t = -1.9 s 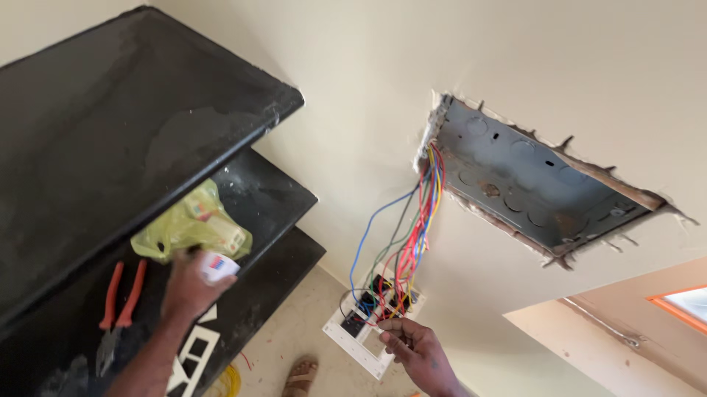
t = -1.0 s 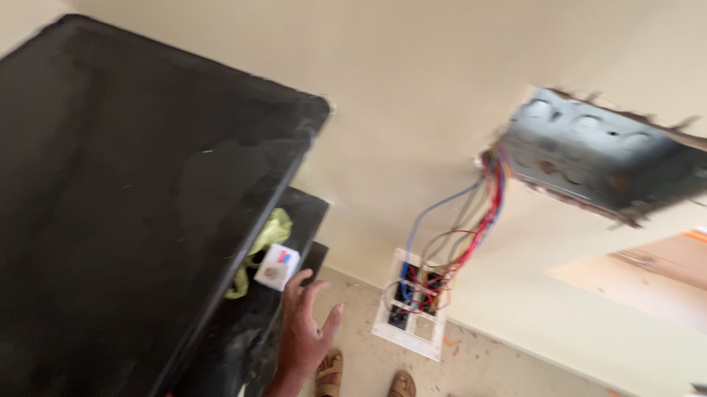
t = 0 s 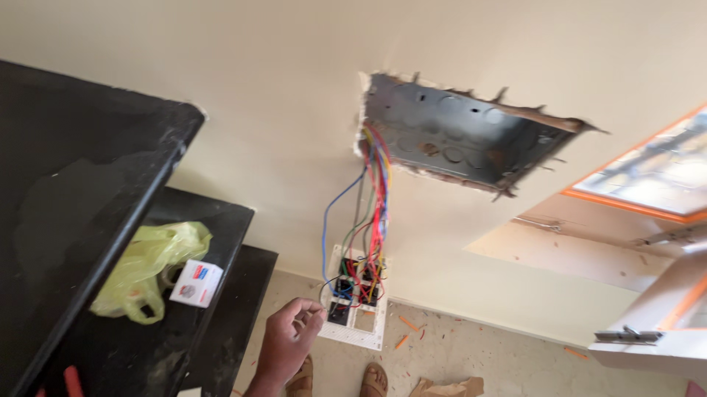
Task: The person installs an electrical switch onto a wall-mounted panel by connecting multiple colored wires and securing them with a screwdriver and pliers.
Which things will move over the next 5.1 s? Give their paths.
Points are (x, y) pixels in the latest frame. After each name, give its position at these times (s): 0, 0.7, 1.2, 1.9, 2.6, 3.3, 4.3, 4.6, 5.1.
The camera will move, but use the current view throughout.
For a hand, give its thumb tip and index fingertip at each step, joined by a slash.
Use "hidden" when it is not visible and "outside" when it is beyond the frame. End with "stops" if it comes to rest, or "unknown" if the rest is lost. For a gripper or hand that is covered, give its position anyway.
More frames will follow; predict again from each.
small white cardboard box: (197, 283) (197, 283) (197, 283) (205, 280) (372, 329) (387, 317) (371, 361) (365, 349) (355, 345)
left hand: (325, 315)/(324, 312) (479, 282)/(473, 259) (475, 273)/(475, 258) (221, 292)/(187, 264) (374, 364)/(365, 297) (380, 336)/(390, 293) (360, 385)/(374, 338) (373, 384)/(363, 329) (333, 351)/(367, 330)

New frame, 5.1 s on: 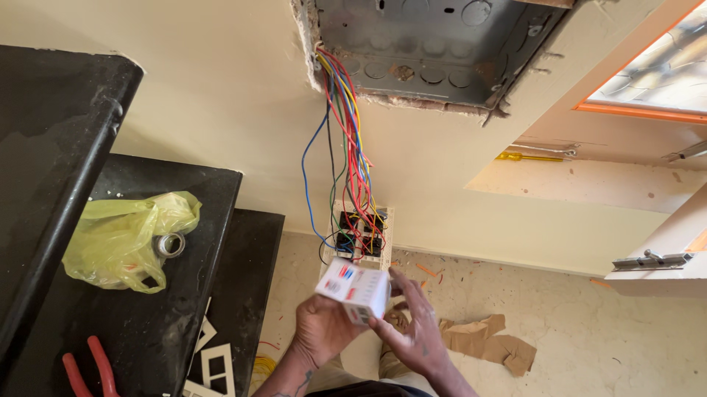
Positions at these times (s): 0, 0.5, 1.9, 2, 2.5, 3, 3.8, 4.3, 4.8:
small white cardboard box: (353, 290) (355, 303) (385, 301) (389, 302) (397, 305) (403, 298) (397, 301) (378, 312) (364, 326)
left hand: (331, 297)/(366, 274) (344, 286)/(368, 280) (382, 304)/(375, 288) (381, 303)/(376, 293) (380, 299)/(387, 290) (382, 292)/(379, 302) (374, 293)/(372, 288) (350, 292)/(362, 284) (353, 284)/(368, 284)
right hand: (367, 322)/(388, 271) (358, 337)/(377, 281) (389, 310)/(410, 272) (389, 309)/(411, 272) (394, 316)/(407, 280) (414, 296)/(402, 291) (394, 306)/(408, 288) (394, 322)/(392, 290) (384, 358)/(384, 288)

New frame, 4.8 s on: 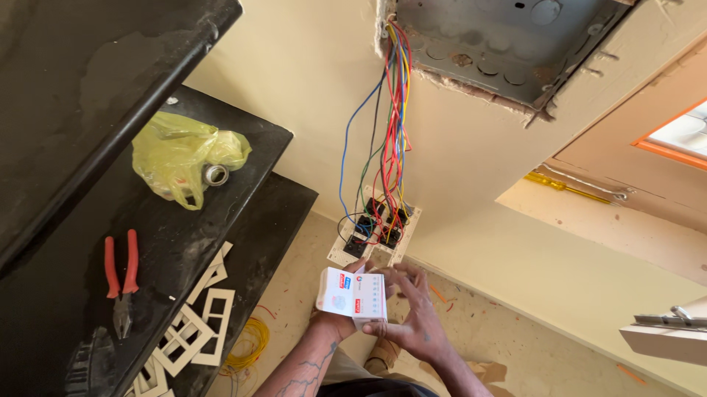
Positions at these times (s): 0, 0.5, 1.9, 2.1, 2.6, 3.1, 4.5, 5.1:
small white cardboard box: (353, 294) (372, 287) (394, 293) (398, 288) (436, 279) (421, 253) hidden hidden
yellow screwdriver: (566, 187) (566, 187) (566, 187) (566, 187) (566, 187) (566, 187) (435, 246) (423, 259)
white fan regulator module: hidden hidden hidden hidden (358, 280) (389, 267) (365, 234) (360, 230)
clear plastic wrapper: hidden hidden hidden hidden (358, 280) (389, 267) (365, 234) (360, 230)
left hand: (357, 260)/(372, 265) (363, 260)/(395, 259) (400, 281)/(406, 275) (403, 276)/(407, 271) (346, 253)/(369, 262) (389, 273)/(393, 253) (355, 205)/(371, 217) (359, 204)/(371, 212)
right hand: (363, 331)/(385, 270) (364, 319)/(396, 262) (404, 325)/(419, 275) (407, 321)/(424, 271) (452, 292)/(464, 266) (491, 232)/(504, 217) (440, 239)/(462, 235) (424, 258)/(445, 264)

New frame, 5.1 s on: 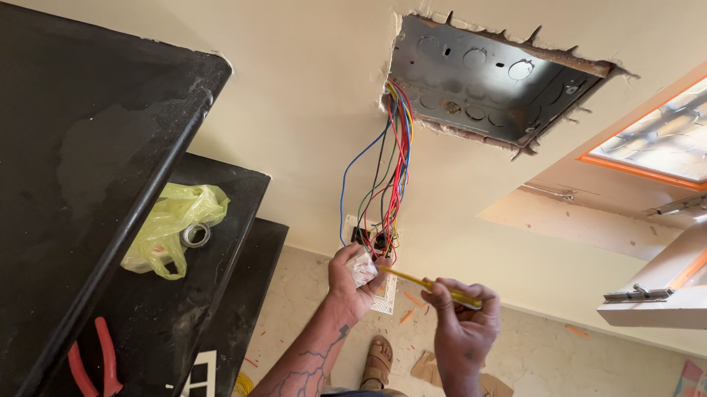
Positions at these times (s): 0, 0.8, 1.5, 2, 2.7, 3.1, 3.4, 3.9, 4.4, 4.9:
yellow screwdriver: (436, 288) (411, 297) (402, 284) (434, 263) (425, 259) (431, 255) (452, 260) (459, 259) (486, 261) (417, 252)
white fan regulator module: (361, 268) (363, 260) (387, 259) (392, 273) (382, 271) (385, 276) (381, 276) (382, 269) (393, 258) (384, 251)
clear plastic wrapper: (361, 268) (363, 260) (387, 259) (392, 273) (385, 270) (391, 272) (391, 272) (396, 266) (406, 261) (391, 251)
left hand: (356, 242)/(368, 248) (356, 242)/(370, 244) (389, 238)/(403, 248) (398, 252)/(410, 264) (376, 244)/(394, 250) (388, 252)/(402, 268) (377, 265)/(401, 261) (397, 267)/(396, 263) (398, 268)/(401, 252) (397, 257)/(386, 253)
right hand: (441, 288)/(460, 290) (412, 305)/(415, 298) (403, 301)/(405, 292) (431, 278)/(423, 281) (406, 265)/(400, 273) (415, 264)/(409, 272) (433, 259)/(426, 265) (445, 257)/(434, 266) (462, 261)/(472, 256) (406, 258)/(416, 248)

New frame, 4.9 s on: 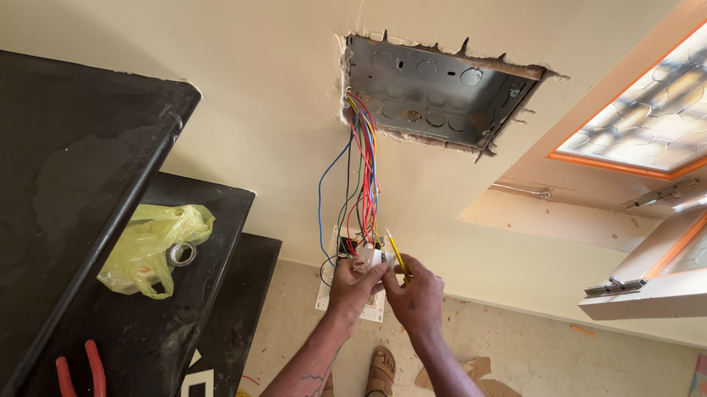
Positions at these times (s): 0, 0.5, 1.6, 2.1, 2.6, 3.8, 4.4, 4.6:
yellow screwdriver: (400, 259) (388, 254) (388, 256) (402, 256) (413, 268) (440, 266) (476, 266) (403, 268)
white fan regulator module: (368, 260) (364, 263) (367, 258) (369, 267) (377, 267) (374, 271) (345, 254) (361, 269)
clear plastic wrapper: (374, 260) (368, 262) (370, 257) (378, 268) (390, 271) (407, 272) (468, 247) (459, 265)
left hand: (380, 265)/(371, 262) (370, 265)/(359, 263) (384, 267)/(362, 259) (381, 270)/(364, 267) (365, 253)/(374, 259) (362, 265)/(373, 253) (327, 248)/(339, 234) (352, 255)/(355, 234)
right hand: (388, 266)/(399, 255) (379, 269)/(388, 263) (383, 269)/(394, 268) (396, 271)/(396, 280) (401, 265)/(393, 275) (441, 263)/(427, 278) (441, 265)/(479, 251) (382, 284)/(400, 251)

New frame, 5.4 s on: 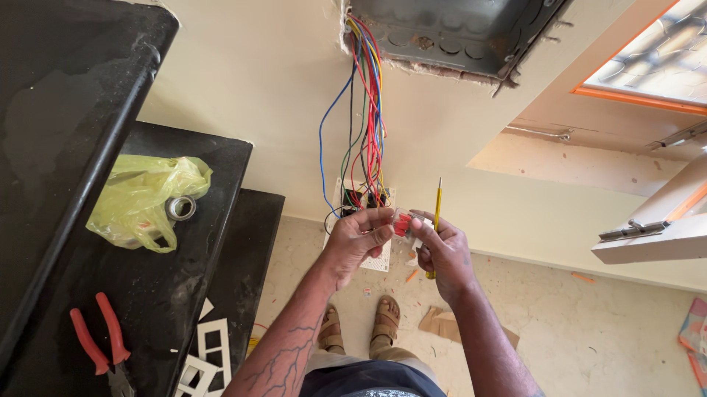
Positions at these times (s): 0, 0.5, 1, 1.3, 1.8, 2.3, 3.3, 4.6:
yellow screwdriver: (436, 221) (438, 241) (464, 270) (461, 273) (446, 241) (428, 232) (398, 225) (481, 218)
white fan regulator module: (410, 228) (421, 241) (455, 250) (451, 258) (412, 245) (406, 235) (392, 233) (367, 242)
white wired switch panel: (359, 226) (359, 226) (357, 226) (375, 227) (424, 245) (425, 247) (407, 247) (397, 261)
left hand: (392, 229)/(394, 214) (360, 224)/(362, 219) (367, 263)/(370, 249) (390, 254)/(384, 242) (371, 228)/(386, 227) (364, 221)/(386, 229) (358, 219)/(379, 221) (345, 226)/(358, 220)
right hand: (416, 221)/(408, 217) (437, 227)/(416, 239) (469, 253)/(448, 250) (470, 269)/(450, 251) (412, 265)/(421, 234) (384, 253)/(421, 223) (384, 254)/(393, 208) (435, 226)/(470, 226)

